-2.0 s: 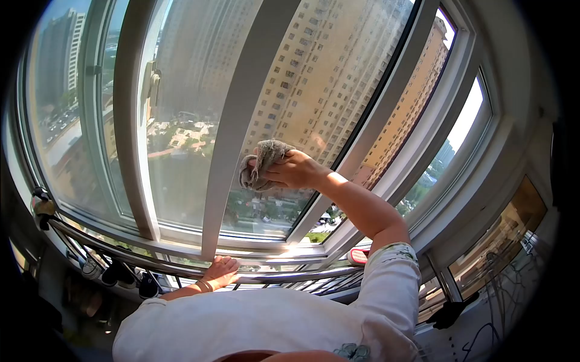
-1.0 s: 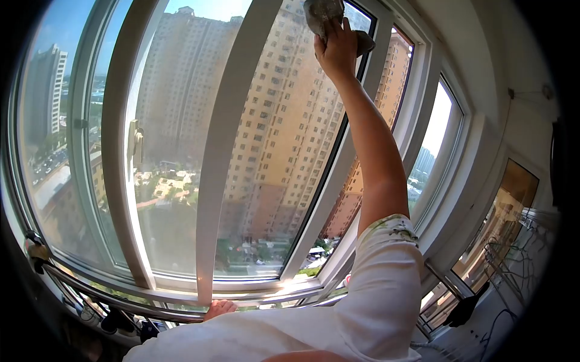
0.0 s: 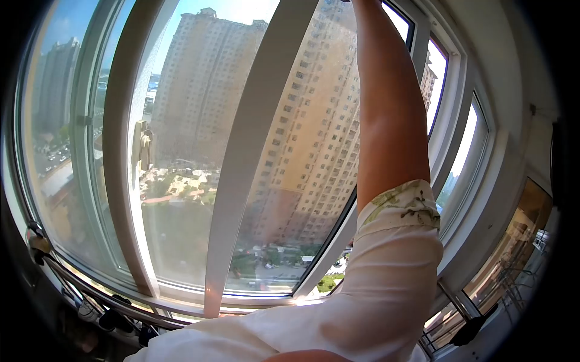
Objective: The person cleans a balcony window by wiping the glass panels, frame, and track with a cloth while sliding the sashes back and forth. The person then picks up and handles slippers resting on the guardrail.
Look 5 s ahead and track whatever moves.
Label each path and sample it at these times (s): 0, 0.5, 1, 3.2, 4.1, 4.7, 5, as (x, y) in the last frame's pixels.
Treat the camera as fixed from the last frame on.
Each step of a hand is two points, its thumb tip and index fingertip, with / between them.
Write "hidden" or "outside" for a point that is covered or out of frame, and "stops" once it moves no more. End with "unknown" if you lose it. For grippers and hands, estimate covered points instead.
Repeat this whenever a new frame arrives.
grey cleaning cloth: (408, 56) (395, 70) (366, 197) hidden hidden hidden hidden
sliding glass window sash: (245, 154) (245, 154) (260, 169) (232, 216) stops
sliding insect screen with grey edge bar: (240, 154) (240, 154) (207, 168) hidden hidden hidden (190, 214)

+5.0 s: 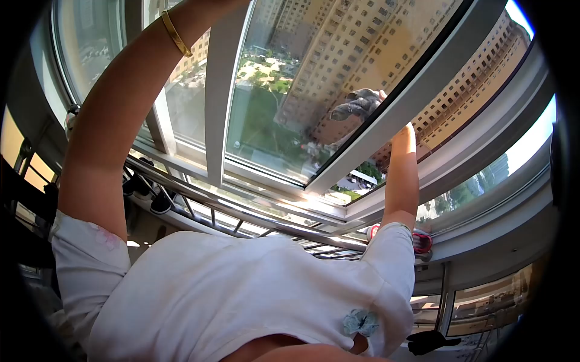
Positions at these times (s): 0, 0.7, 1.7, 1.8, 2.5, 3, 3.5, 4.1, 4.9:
grey cleaning cloth: hidden outside (223, 0) (258, 98) outside (443, 30) (481, 71) (464, 25) (330, 100)
sliding glass window sash: (258, 72) (258, 72) (258, 72) (258, 72) (258, 72) (300, 42) (315, 42) outside outside
sliding insect screen with grey edge bar: (222, 72) (240, 29) (237, 7) (236, 11) (236, 8) (227, 25) stops
left hand: outside outside outside outside (254, 3)/outside (249, 3)/outside (245, 2)/outside (251, 1)/outside (251, 7)/outside

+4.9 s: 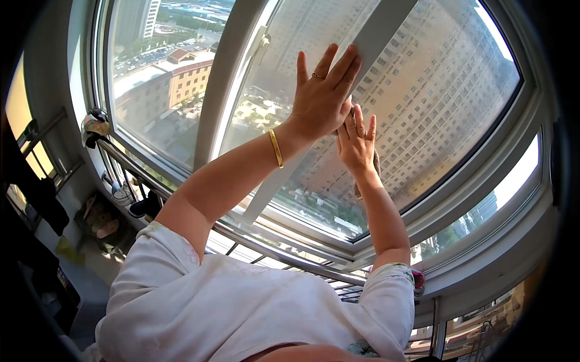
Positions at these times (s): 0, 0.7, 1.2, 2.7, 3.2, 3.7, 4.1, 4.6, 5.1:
grey cleaning cloth: (373, 167) (375, 124) (377, 121) outside outside (481, 20) outside (479, 32) (508, 99)
sliding insect screen with grey edge bar: (326, 109) (270, 80) (227, 66) (241, 21) stops
left hand: (347, 97)/(359, 61) (310, 68)/(310, 32) (240, 39)/(218, 11) (246, 51)/(230, 19) (246, 50)/(230, 20) (245, 50)/(230, 19) (243, 50)/(227, 19) (240, 47)/(227, 16) (236, 45)/(228, 19)
right hand: (340, 133)/(338, 114) (374, 124)/(381, 115) (373, 125)/(382, 115) outside outside (490, 5)/(495, 10) outside outside (527, 73)/(529, 73)

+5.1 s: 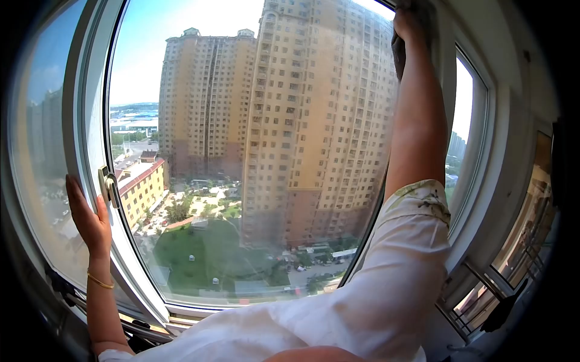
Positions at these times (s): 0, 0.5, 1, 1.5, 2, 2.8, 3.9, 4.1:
grey cleaning cloth: (400, 50) (403, 54) (401, 96) (410, 127) (175, 84) outside (157, 79) (115, 115)
right hand: (402, 3)/(404, 2) (404, 15)/(407, 16) (401, 59)/(406, 63) (390, 115)/(392, 112) (173, 110)/(179, 92) (161, 13)/(170, 1) (121, 28)/(117, 17) (119, 134)/(109, 115)

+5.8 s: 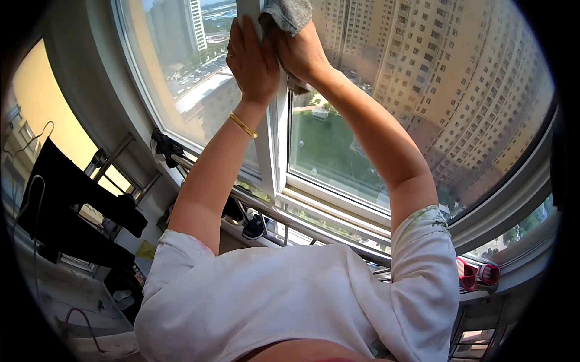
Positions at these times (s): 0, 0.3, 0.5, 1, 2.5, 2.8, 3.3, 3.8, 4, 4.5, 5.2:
grey cleaning cloth: (286, 16) outside outside outside hidden hidden hidden hidden hidden hidden hidden
left hand: (271, 42)/(246, 19) (266, 42)/(242, 19) (266, 43)/(242, 19) (266, 44)/(241, 19) (262, 44)/(238, 18) (261, 43)/(239, 18) stops
right hand: (276, 27)/(268, 19) outside unknown

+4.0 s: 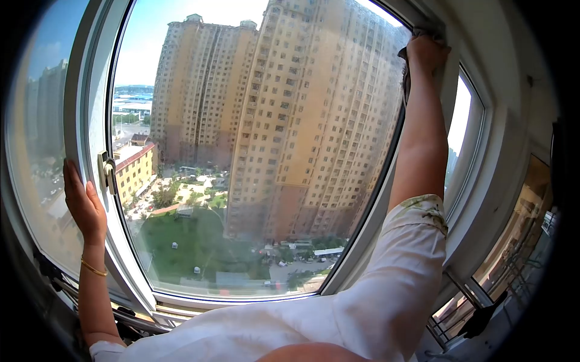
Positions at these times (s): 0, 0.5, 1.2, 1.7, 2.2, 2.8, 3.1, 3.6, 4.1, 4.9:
grey cleaning cloth: (407, 62) (384, 2) (322, 17) (387, 66) (403, 87) (421, 121) (420, 137) (415, 113) (365, 177) (242, 223)
left hand: (84, 181)/(70, 162) (85, 183)/(70, 161) (85, 183)/(69, 162) (84, 182)/(69, 162) (83, 181)/(69, 161) (82, 180)/(70, 162) (82, 179)/(71, 162) (160, 203)/(145, 175) (196, 211)/(179, 183) (223, 199)/(227, 188)
right hand: (414, 37)/(419, 39) outside outside (403, 17)/(416, 16) (418, 32)/(428, 23) (435, 59)/(437, 51) (433, 71)/(435, 65) (391, 103)/(398, 97) (365, 140)/(361, 117) (240, 189)/(239, 180)

